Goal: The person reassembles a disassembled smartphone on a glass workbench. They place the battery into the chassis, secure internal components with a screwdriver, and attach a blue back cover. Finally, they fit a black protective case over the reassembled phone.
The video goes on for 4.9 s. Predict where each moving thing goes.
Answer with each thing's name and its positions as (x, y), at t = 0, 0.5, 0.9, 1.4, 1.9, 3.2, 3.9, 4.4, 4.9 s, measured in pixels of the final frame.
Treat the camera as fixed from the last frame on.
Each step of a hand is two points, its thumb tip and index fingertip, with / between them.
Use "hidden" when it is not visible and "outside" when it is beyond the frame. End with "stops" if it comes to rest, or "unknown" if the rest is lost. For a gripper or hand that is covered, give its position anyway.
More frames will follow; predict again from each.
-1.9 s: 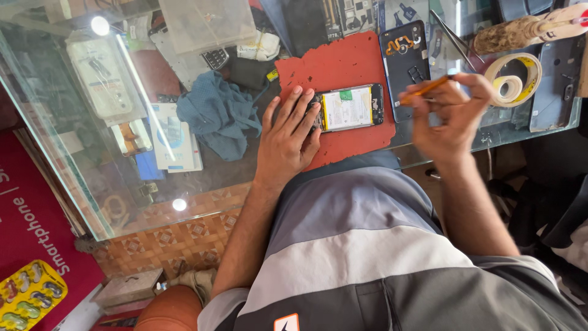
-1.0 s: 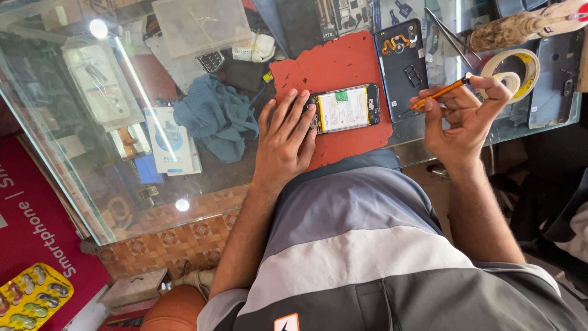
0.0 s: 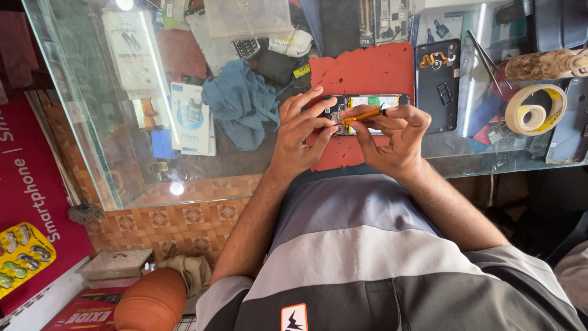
orange precision screwdriver: (362, 116) (349, 128) (367, 110) (364, 111) (354, 111) (356, 114) (364, 99) (343, 102) (338, 108)
left hand: (336, 128)/(330, 126) (334, 126)/(330, 123) (327, 121)/(324, 102) (326, 120)/(328, 102) (340, 126)/(335, 106) (343, 127)/(335, 105) (327, 131)/(321, 113) (325, 133)/(324, 119) (327, 132)/(324, 120)
right hand: (357, 123)/(386, 113) (346, 132)/(362, 127) (366, 115)/(388, 108) (362, 116)/(382, 108) (348, 117)/(366, 105) (340, 117)/(369, 106) (353, 108)/(382, 96) (340, 108)/(359, 98) (332, 112)/(350, 106)

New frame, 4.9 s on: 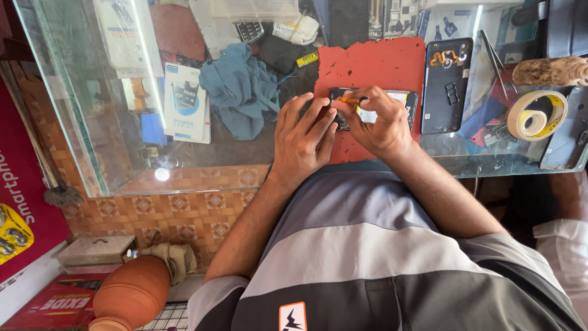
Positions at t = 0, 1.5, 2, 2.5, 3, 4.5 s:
orange precision screwdriver: (348, 99) (337, 95) (341, 95) (339, 95) (454, 64) (465, 103)
left hand: (333, 124)/(331, 111) (332, 123)/(328, 114) (334, 123)/(329, 110) (337, 123)/(331, 105) (346, 126)/(332, 86) (369, 133)/(365, 122)
right hand: (340, 104)/(363, 97) (332, 102)/(353, 94) (325, 98)/(350, 92) (336, 104)/(353, 98) (434, 62)/(497, 59) (447, 108)/(506, 96)

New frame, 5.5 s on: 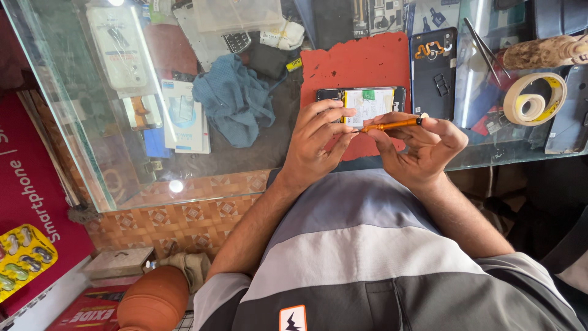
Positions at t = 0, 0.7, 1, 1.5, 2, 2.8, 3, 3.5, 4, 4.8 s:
orange precision screwdriver: (392, 125) (360, 137) (368, 104) (363, 89) (353, 96) (349, 86) (343, 90) (344, 90) (349, 88) (493, 80)
left hand: (353, 135)/(347, 131) (341, 126)/(337, 122) (341, 118)/(332, 104) (336, 117)/(335, 93) (335, 116)/(335, 92) (334, 115)/(333, 93) (333, 115)/(332, 94) (334, 115)/(332, 97) (334, 114)/(330, 96) (338, 125)/(333, 92)
right hand: (377, 130)/(420, 124) (355, 135)/(366, 138) (361, 108)/(383, 104) (360, 95)/(377, 87) (344, 97)/(368, 90) (341, 96)/(363, 79) (335, 102)/(357, 84) (334, 95)/(361, 82) (335, 91)/(358, 80) (471, 85)/(517, 81)

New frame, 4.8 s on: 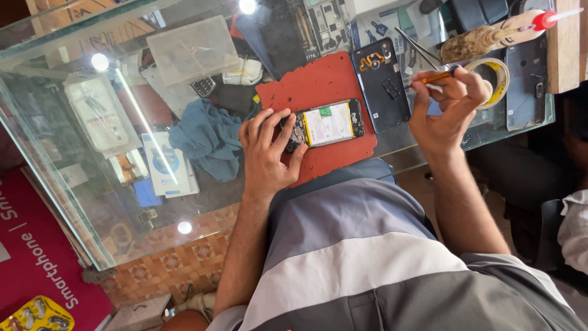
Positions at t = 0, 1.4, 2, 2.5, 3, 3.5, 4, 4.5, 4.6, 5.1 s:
orange precision screwdriver: (435, 77) (340, 148) (342, 157) (340, 160) (332, 164) (325, 168) (306, 159) (294, 145) stops
left hand: (305, 146)/(293, 117) (316, 169)/(318, 165) (312, 169)/(305, 159) (314, 168)/(304, 160) (314, 167)/(303, 162) (308, 164)/(296, 160) (303, 164)/(283, 149) (291, 157)/(267, 134) stops
right hand: (419, 84)/(455, 75) (333, 156)/(358, 136) (331, 163)/(362, 151) (329, 167)/(361, 158) (324, 170)/(350, 160) (316, 171)/(333, 166) (307, 163)/(310, 158) (298, 147)/(303, 143) stops

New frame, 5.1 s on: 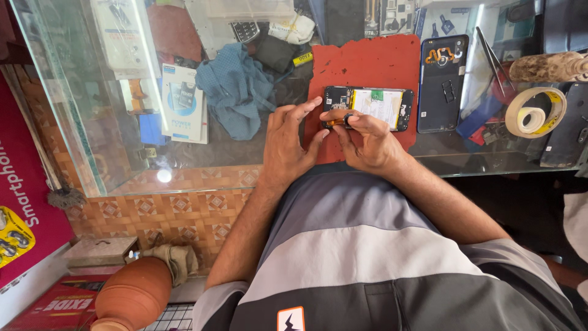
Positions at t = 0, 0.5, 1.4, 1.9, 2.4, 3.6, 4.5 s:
orange precision screwdriver: (337, 121) (330, 125) (332, 125) (337, 123) hidden (488, 64) hidden
blue phone back cover: (443, 84) (443, 84) (443, 84) (443, 84) (443, 84) (436, 83) (441, 61)
left hand: (325, 133)/(313, 103) (332, 127)/(312, 84) (334, 125)/(323, 84) (331, 128)/(318, 86) (332, 128)/(321, 85) (344, 134)/(321, 86) (349, 150)/(333, 94)
right hand: (337, 127)/(352, 121) (315, 132)/(336, 119) (318, 136)/(341, 134) (318, 128)/(341, 122) (333, 134)/(326, 136) (419, 115)/(469, 89) (454, 76)/(474, 70)

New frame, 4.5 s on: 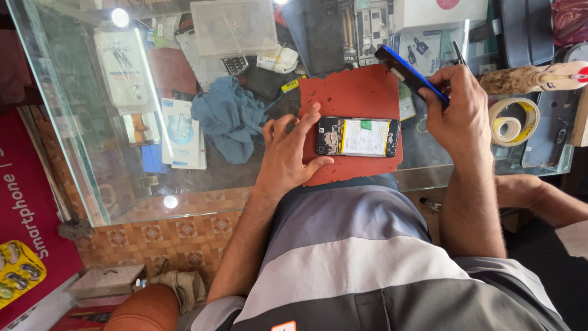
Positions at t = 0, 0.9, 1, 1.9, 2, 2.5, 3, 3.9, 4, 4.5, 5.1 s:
blue phone back cover: (413, 77) (379, 86) (382, 80) (340, 174) (344, 175) (335, 175) (333, 179) (348, 156) stops
small black SIM tray: hidden (363, 87) (384, 102) (384, 102) (384, 102) (384, 102) (384, 102) (384, 102) (384, 102) hidden hidden
left hand: (335, 163)/(314, 113) (337, 163)/(321, 109) (337, 165)/(321, 107) (297, 173)/(307, 169) (297, 175)/(313, 176) (301, 176)/(318, 176) (306, 176)/(317, 171) (326, 158)/(326, 141) stops
right hand: (424, 89)/(440, 83) (399, 99)/(405, 88) (403, 95)/(407, 87) (393, 171)/(404, 123) (396, 151)/(398, 127) (339, 180)/(336, 169) (334, 180)/(330, 172) (343, 130)/(343, 124) (343, 133)/(341, 126) (341, 137)/(338, 130) (340, 130)/(341, 126)

